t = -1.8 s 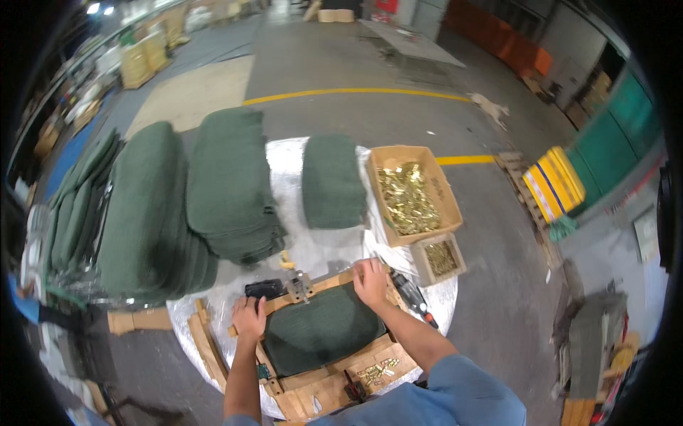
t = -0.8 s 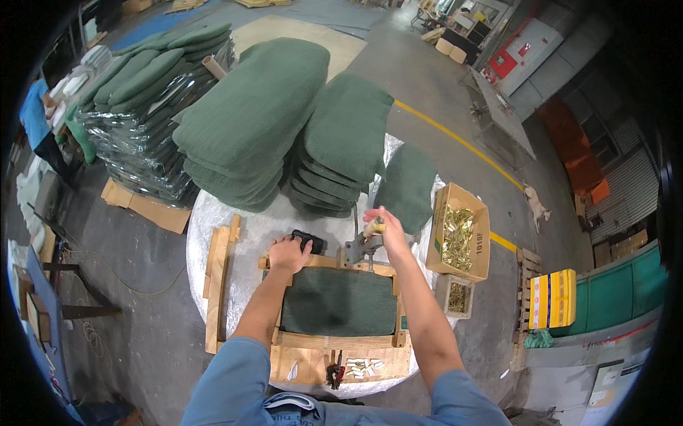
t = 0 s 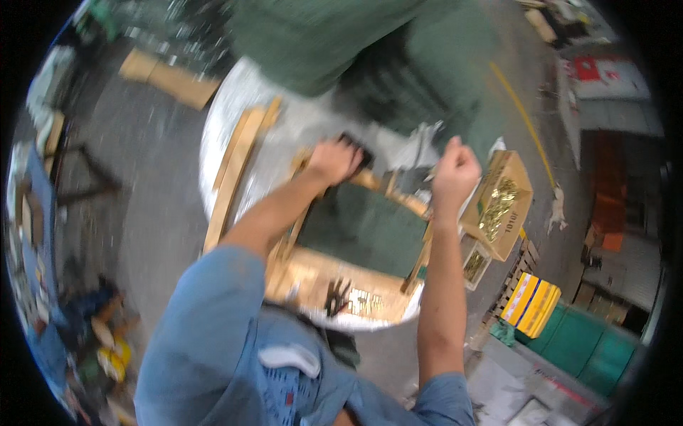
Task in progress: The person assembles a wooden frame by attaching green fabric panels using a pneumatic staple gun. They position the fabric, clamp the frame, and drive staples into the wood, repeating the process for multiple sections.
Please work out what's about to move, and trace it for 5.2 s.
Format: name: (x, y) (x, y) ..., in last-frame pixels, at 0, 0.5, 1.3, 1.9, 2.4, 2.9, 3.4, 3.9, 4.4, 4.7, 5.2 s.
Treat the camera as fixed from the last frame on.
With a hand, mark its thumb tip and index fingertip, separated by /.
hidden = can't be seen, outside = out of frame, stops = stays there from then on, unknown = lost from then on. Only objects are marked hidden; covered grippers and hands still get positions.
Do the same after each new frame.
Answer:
curved wooden bar: (235, 176) (235, 176) (292, 198) (375, 211) (379, 206) (381, 199) (380, 194) (377, 196) stops
left hand: (355, 155)/(348, 153) (313, 173)/(306, 155) (264, 202)/(262, 173) (382, 221)/(387, 203) (377, 213)/(384, 206) (381, 212)/(399, 196) (385, 215)/(393, 197) (383, 215)/(394, 199) (378, 218)/(385, 197) (378, 215)/(387, 197) (379, 211)/(389, 196)
right hand: (455, 139)/(447, 164) (464, 141)/(455, 159) (456, 135)/(452, 156) (459, 135)/(455, 157) (458, 133)/(453, 153) (456, 133)/(453, 151) (459, 134)/(456, 154) (458, 134)/(455, 152) (447, 123)/(446, 130) (434, 119)/(429, 124) (429, 132)/(427, 139)

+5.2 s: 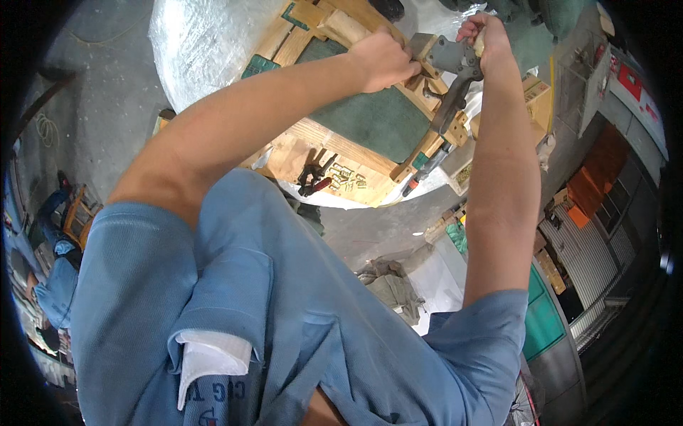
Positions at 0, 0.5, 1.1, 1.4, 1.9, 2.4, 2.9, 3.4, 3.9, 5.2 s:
curved wooden bar: (386, 62) (405, 77) stops
small brass bracket: hidden hidden hidden hidden hidden hidden (352, 169) (361, 161) (376, 147) (422, 120)
small brass bracket: hidden hidden hidden hidden hidden hidden hidden hidden (360, 137) (281, 27)
left hand: (388, 78)/(406, 64) (364, 59)/(361, 31) (254, 20)/(242, 20) (262, 15)/(247, 15) (260, 22)/(245, 20) (253, 19)/(235, 19) (268, 158)/(268, 152) (327, 175)/(324, 165) (359, 136)/(360, 135) (295, 35)/(278, 11)
right hand: (475, 16)/(469, 21) (511, 111)/(506, 107) (436, 143)/(427, 143) (436, 142)/(426, 144) (441, 137)/(432, 141) (439, 135)/(429, 137) (356, 171)/(361, 167) (357, 168)/(358, 164) (376, 154)/(368, 148) (421, 123)/(421, 129)

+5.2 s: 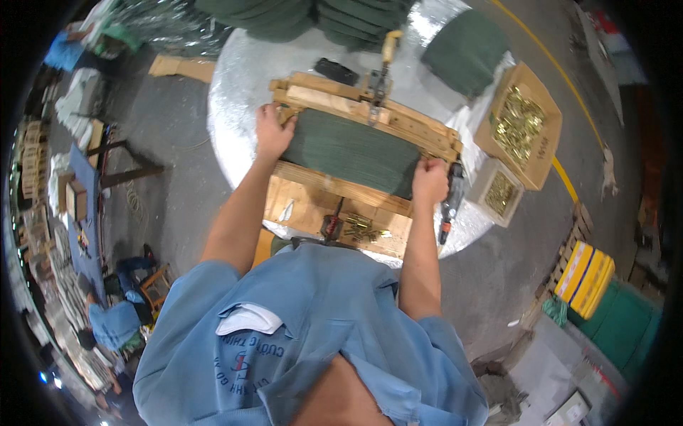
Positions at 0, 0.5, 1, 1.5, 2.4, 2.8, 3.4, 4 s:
gray pneumatic screwdriver with orange band: (454, 194) (454, 194) (454, 194) (454, 194) (459, 199) (477, 242) (478, 271) (515, 242)
left hand: (293, 118)/(278, 104) (298, 121)/(281, 103) (287, 119)/(279, 108) (296, 136)/(290, 122) (414, 213)/(410, 203) (480, 239)/(484, 225) (479, 293)/(491, 252) (386, 241)/(379, 229)
right hand: (424, 160)/(430, 168) (429, 157)/(434, 164) (428, 162)/(433, 169) (424, 156)/(422, 161) (451, 224)/(462, 200) (471, 273)/(497, 253) (475, 281)/(470, 228) (512, 222)/(514, 220)

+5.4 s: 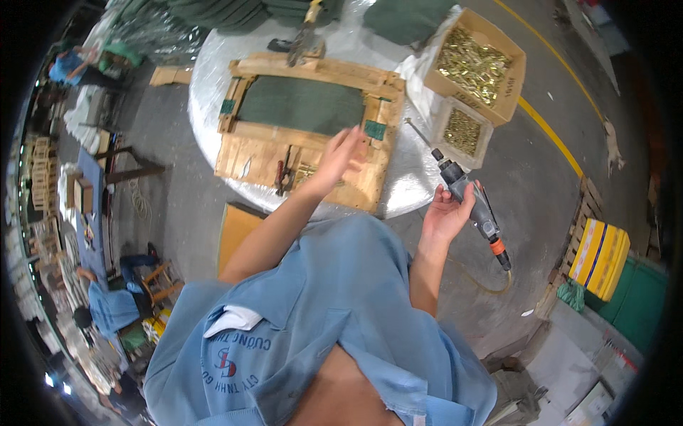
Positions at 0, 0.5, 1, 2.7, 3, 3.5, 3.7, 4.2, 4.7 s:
gray pneumatic screwdriver with orange band: (470, 200) (435, 187) (422, 184) (436, 173) (449, 141) (433, 109) (422, 107) (413, 101) (431, 112)
left hand: (358, 131)/(363, 136) (291, 123)/(315, 123) (287, 124)/(334, 117) (339, 169)/(341, 171) (334, 125)/(338, 130) (357, 126)/(367, 109) (358, 124)/(367, 110) (361, 125)/(370, 109) (362, 116)/(369, 113)
right hand: (472, 188)/(475, 180) (432, 177)/(439, 161) (403, 174)/(422, 155) (426, 164)/(433, 150) (443, 131)/(455, 121) (410, 101)/(435, 90) (399, 101)/(424, 86) (389, 98)/(411, 80) (410, 103)/(435, 92)

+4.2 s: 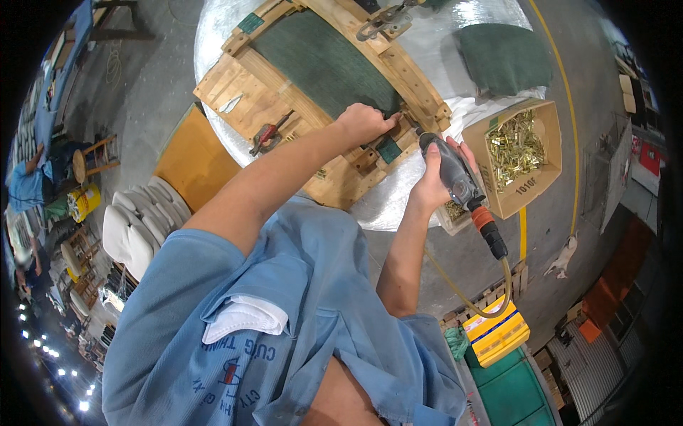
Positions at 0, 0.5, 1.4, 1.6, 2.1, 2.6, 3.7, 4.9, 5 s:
gray pneumatic screwdriver with orange band: (452, 175) (459, 197) (440, 250) (442, 251) (449, 231) (454, 189) (470, 198) (417, 282) (424, 277)
left hand: (378, 127)/(398, 117) (386, 121)/(394, 120) (386, 116)/(386, 105) (387, 114)/(382, 107) (391, 116)/(386, 110) (393, 114)/(390, 113) (323, 103)/(342, 114) (341, 107)/(368, 128) (346, 121)/(361, 140)
right hand: (432, 145)/(465, 145) (446, 168)/(474, 173) (438, 228)/(461, 232) (440, 229)/(462, 233) (447, 210)/(469, 214) (442, 155)/(470, 161) (449, 161)/(484, 164) (396, 258)/(440, 249) (402, 255)/(445, 247)

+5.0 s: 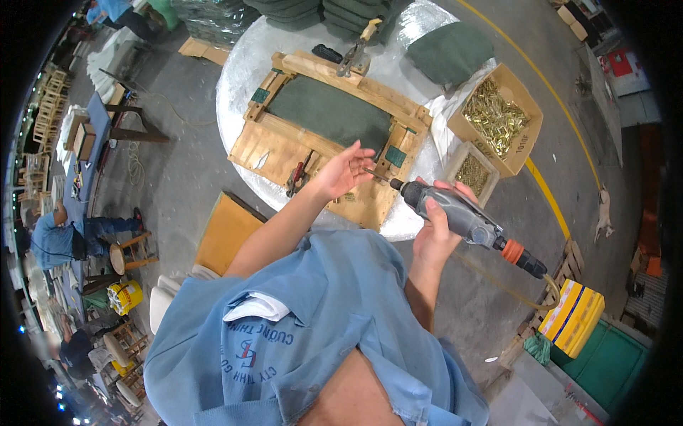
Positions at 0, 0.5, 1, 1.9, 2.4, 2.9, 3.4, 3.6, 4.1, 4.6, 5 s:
gray pneumatic screwdriver with orange band: (457, 213) (456, 196) (456, 187) (451, 141) (445, 134) (444, 137) (431, 123) (456, 184) (377, 194) (316, 179) (301, 169)
left hand: (354, 141)/(371, 155) (360, 152)/(365, 155) (363, 143)/(366, 149) (357, 121)/(355, 134) (357, 120)/(355, 135) (358, 122)/(356, 137) (359, 118)/(360, 131) (328, 123)/(351, 137) (296, 119)/(332, 135) (274, 124)/(287, 133) (269, 125)/(274, 130)
right hand: (429, 199)/(460, 182) (430, 182)/(457, 165) (435, 173)/(461, 160) (421, 128)/(442, 118) (415, 125)/(434, 113) (415, 127)/(435, 115) (401, 121)/(418, 105) (434, 169)/(462, 160) (355, 173)/(397, 163) (301, 160)/(343, 152) (285, 148)/(331, 144)

